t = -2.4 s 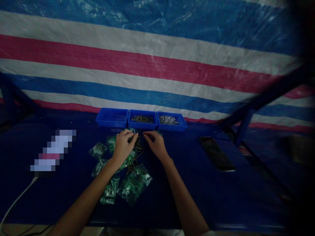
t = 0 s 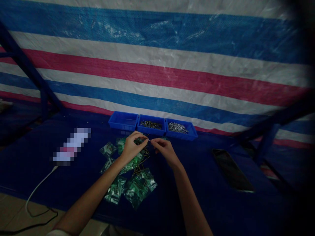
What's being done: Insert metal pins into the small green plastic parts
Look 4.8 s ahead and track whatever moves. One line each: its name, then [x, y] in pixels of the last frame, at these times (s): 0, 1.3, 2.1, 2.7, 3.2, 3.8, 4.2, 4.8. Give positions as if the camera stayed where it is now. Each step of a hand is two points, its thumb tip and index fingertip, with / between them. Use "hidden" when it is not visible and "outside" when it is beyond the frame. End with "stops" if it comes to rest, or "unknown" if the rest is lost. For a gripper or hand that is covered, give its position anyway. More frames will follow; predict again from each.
left hand: [148, 139]/[148, 139] [148, 144]/[141, 148] [152, 144]/[152, 150] [150, 142]/[149, 142] [148, 141]/[147, 141] [149, 143]/[149, 143] [151, 150]/[150, 147] [143, 140]/[145, 140]
right hand: [152, 141]/[150, 142] [149, 152]/[149, 149] [155, 146]/[154, 140] [151, 149]/[150, 142] [152, 144]/[149, 141] [152, 147]/[148, 148] [154, 144]/[151, 145] [150, 148]/[149, 146]

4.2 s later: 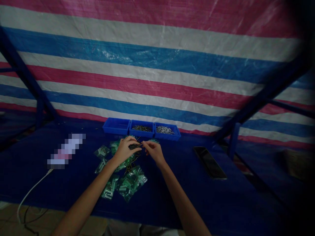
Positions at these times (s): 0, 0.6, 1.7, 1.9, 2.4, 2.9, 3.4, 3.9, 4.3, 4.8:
thin metal pin: hidden hidden [138, 137] [141, 144] [140, 142] [141, 142] hidden hidden hidden hidden
left hand: [141, 148]/[140, 146] [134, 140]/[136, 141] [138, 140]/[139, 140] [143, 147]/[143, 148] [139, 140]/[139, 140] [139, 141]/[140, 141] [141, 148]/[140, 148] [138, 145]/[139, 146] [142, 146]/[139, 152] [137, 141]/[138, 145]
right hand: [143, 142]/[142, 144] [140, 147]/[140, 146] [143, 141]/[141, 140] [142, 143]/[141, 143] [138, 147]/[138, 148] [142, 144]/[141, 145] [148, 139]/[146, 139] [148, 140]/[147, 140] [147, 135]/[145, 138] [139, 143]/[140, 142]

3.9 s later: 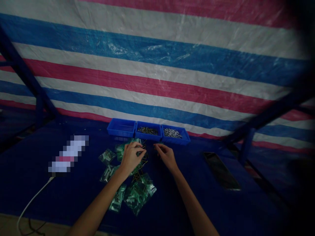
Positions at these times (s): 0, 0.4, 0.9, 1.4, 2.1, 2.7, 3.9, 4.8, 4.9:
thin metal pin: hidden hidden hidden hidden hidden [147, 146] [145, 152] hidden hidden
left hand: [146, 150]/[146, 151] [150, 152]/[146, 159] [144, 147]/[145, 150] [147, 144]/[143, 150] [149, 148]/[143, 153] [149, 147]/[148, 148] [142, 152]/[143, 152] [152, 171]/[147, 177] [158, 183]/[150, 189]
right hand: [157, 145]/[154, 144] [155, 141]/[153, 142] [146, 148]/[147, 146] [148, 150]/[146, 149] [149, 150]/[147, 149] [149, 145]/[148, 144] [147, 152]/[145, 152] [148, 155]/[146, 151] [150, 154]/[148, 149]

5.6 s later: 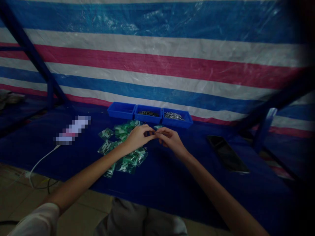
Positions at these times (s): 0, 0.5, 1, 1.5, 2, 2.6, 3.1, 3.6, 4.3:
thin metal pin: [155, 133] [155, 134] [150, 126] hidden hidden hidden hidden hidden hidden
left hand: [158, 136]/[156, 136] [155, 133]/[153, 133] [148, 134]/[146, 128] [137, 125]/[137, 126] [142, 132]/[138, 133] [144, 133]/[143, 132] [145, 129]/[144, 128] [145, 130]/[144, 131] [140, 128]/[140, 129]
right hand: [156, 133]/[157, 133] [156, 136]/[155, 138] [154, 123]/[153, 125] [147, 135]/[144, 132] [145, 137]/[141, 134] [148, 132]/[147, 132] [145, 133]/[144, 133] [148, 131]/[147, 130] [153, 118]/[152, 112]

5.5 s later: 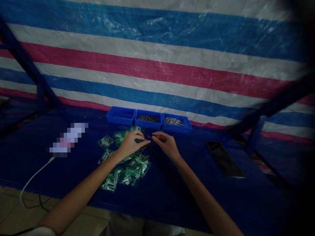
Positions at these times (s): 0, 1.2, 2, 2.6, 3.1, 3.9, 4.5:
left hand: [149, 142]/[147, 143] [148, 138]/[147, 138] [145, 135]/[141, 141] [145, 134]/[141, 139] [150, 141]/[149, 141] [149, 140]/[147, 141] [146, 136]/[145, 137]
right hand: [153, 137]/[152, 134] [150, 141]/[148, 142] [147, 147]/[145, 142] [150, 143]/[149, 143] [155, 136]/[154, 132] [151, 136]/[148, 133] [148, 140]/[145, 141]

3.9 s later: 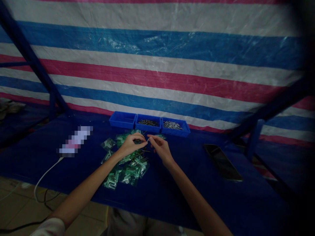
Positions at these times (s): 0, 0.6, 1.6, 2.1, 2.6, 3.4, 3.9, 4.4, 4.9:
thin metal pin: hidden hidden hidden hidden [147, 137] [148, 137] [148, 142] [153, 142] [148, 139]
left hand: [147, 142]/[146, 143] [145, 139]/[144, 139] [140, 136]/[142, 137] [148, 144]/[140, 147] [148, 141]/[148, 141] [149, 141]/[150, 140] [149, 145]/[150, 144] [151, 144]/[151, 143] [147, 139]/[147, 138]
right hand: [150, 138]/[147, 136] [146, 142]/[145, 143] [149, 150]/[148, 147] [150, 149]/[147, 146] [150, 140]/[151, 134] [151, 141]/[150, 139] [150, 141]/[150, 137] [153, 140]/[152, 140] [148, 144]/[147, 145]

